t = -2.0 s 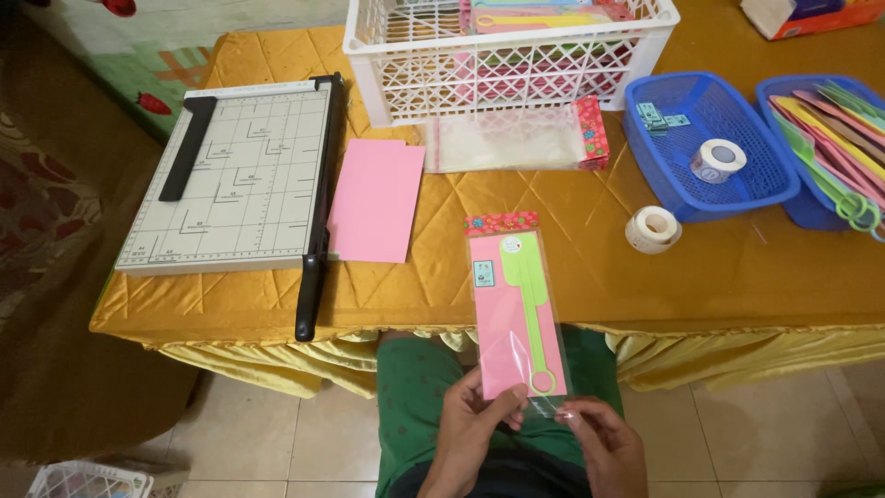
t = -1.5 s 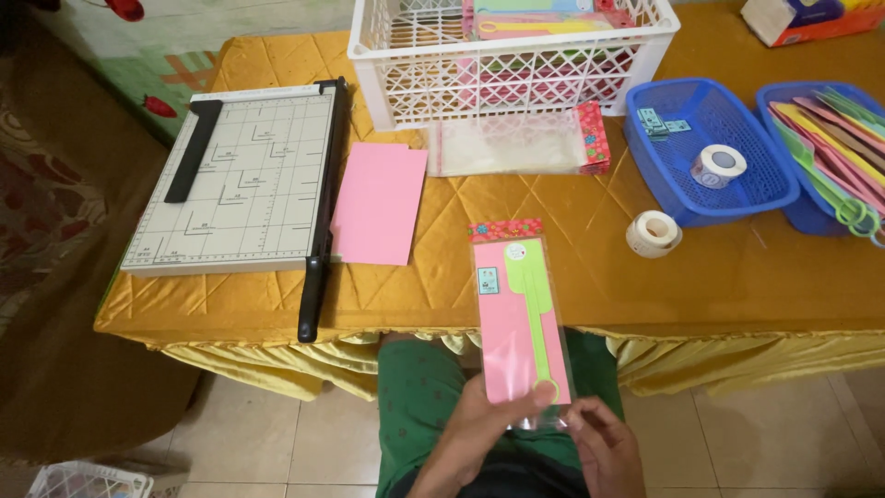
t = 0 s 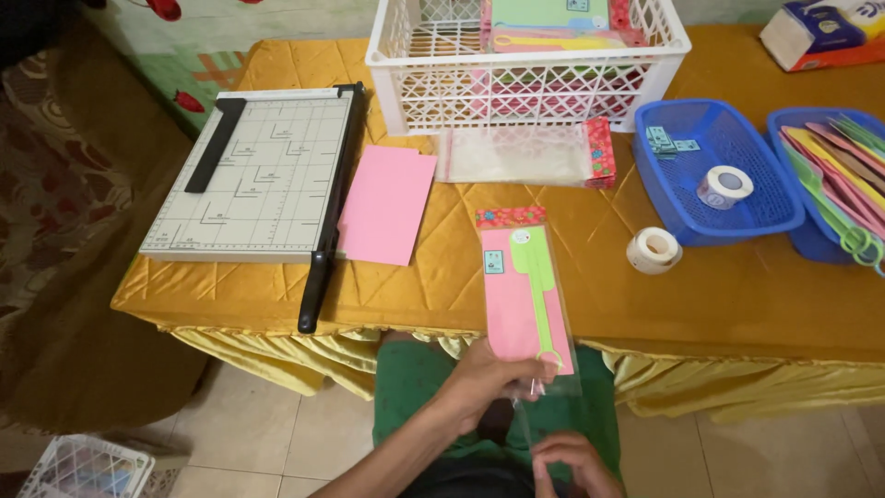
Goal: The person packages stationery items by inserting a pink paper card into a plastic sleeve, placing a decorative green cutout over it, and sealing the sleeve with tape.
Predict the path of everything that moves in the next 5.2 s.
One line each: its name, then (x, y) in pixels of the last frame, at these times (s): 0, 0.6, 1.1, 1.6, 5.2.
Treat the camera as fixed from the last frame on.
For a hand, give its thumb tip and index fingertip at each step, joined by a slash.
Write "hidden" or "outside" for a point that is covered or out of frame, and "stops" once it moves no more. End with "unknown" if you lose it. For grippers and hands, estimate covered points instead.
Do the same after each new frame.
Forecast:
clear sleeve with red header, pink card and green cutout: (526, 300) (522, 296) (505, 286) stops
thin clear adhesive backing strip: (527, 427) (510, 417) (499, 465) (556, 414) (779, 262)
left hand: (554, 372)/(550, 355) (502, 348)/(493, 358) (487, 339)/(477, 354) (515, 425)/(516, 381) unknown
right hand: (545, 465)/(540, 458) (528, 458)/(524, 459) (546, 487)/(531, 484) (595, 434)/(593, 436) (781, 274)/(792, 258)

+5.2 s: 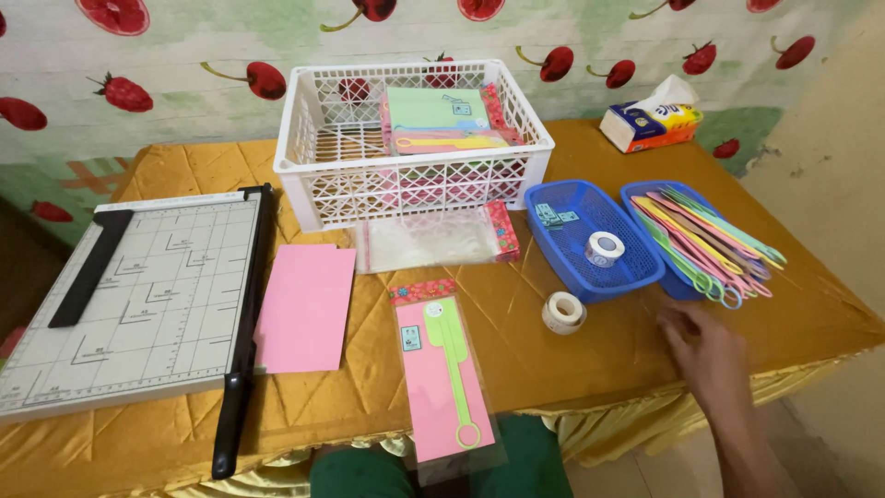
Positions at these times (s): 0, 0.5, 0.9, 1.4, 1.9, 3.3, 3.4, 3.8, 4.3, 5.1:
clear sleeve with red header, pink card and green cutout: (442, 376) (442, 376) (442, 376) (442, 371) (442, 401) (438, 413) (437, 413) (436, 407) (436, 403) (436, 400)
right hand: (662, 323)/(666, 308) (656, 330)/(680, 287) (690, 336)/(698, 317) (517, 446)/(506, 436) (501, 497)/(496, 495) outside/(481, 455) outside/(481, 451) outside/(478, 457) outside/(476, 474) (489, 490)/(489, 478)

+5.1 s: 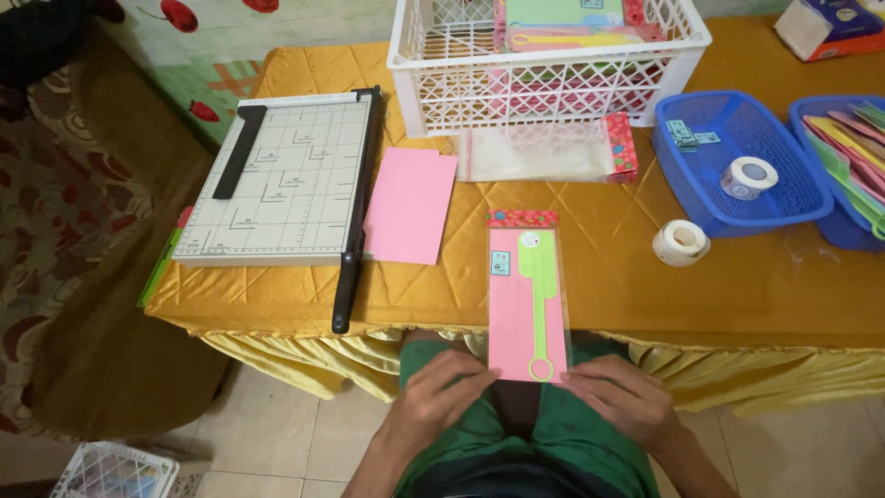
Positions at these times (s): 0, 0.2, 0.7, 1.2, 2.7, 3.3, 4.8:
clear sleeve with red header, pink card and green cutout: (527, 296) (524, 299) (519, 304) (521, 306) (549, 301) (533, 318) (556, 359)
left hand: (492, 385)/(496, 370) (485, 384)/(495, 372) (487, 397)/(494, 387) (487, 394)/(491, 391) (515, 387)/(509, 371) (526, 403)/(519, 391) (474, 380)/(473, 362)
right hand: (566, 389)/(568, 378) (568, 389)/(567, 378) (578, 392)/(570, 382) (570, 392)/(575, 390) (571, 400)/(571, 386) (559, 397)/(552, 387) (621, 367)/(610, 360)

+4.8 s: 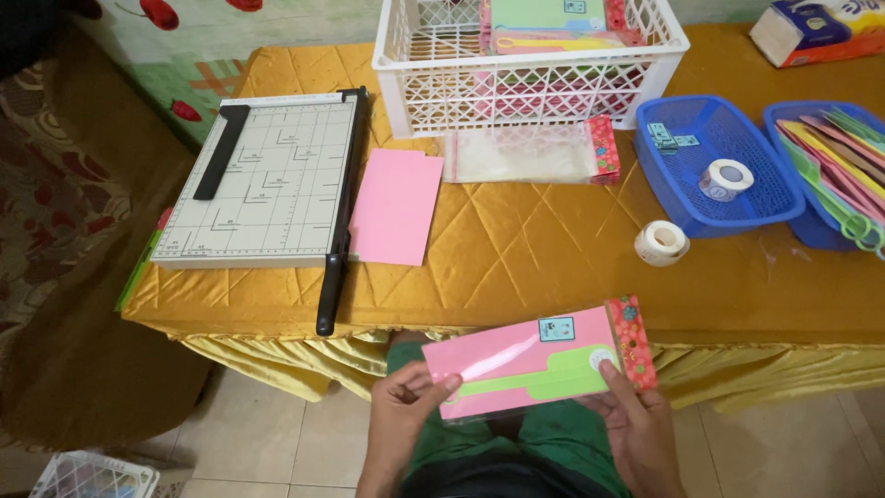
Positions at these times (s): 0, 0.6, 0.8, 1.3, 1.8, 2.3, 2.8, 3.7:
clear sleeve with red header, pink card and green cutout: (539, 360) (555, 353) (579, 355) (561, 357) (580, 332) (574, 297) (585, 39) outside
left hand: (459, 382)/(458, 364) (468, 364)/(463, 355) (513, 412)/(501, 396) (545, 438)/(539, 411) (491, 374)/(474, 348) (476, 299)/(463, 293) (501, 47)/(464, 15) (503, 4)/(497, 3)
right hand: (604, 368)/(593, 361) (633, 367)/(620, 372) (651, 333)/(645, 322) (581, 348)/(574, 325) (624, 328)/(624, 304) (640, 308)/(645, 334) (653, 62)/(716, 6) (572, 22)/(565, 8)

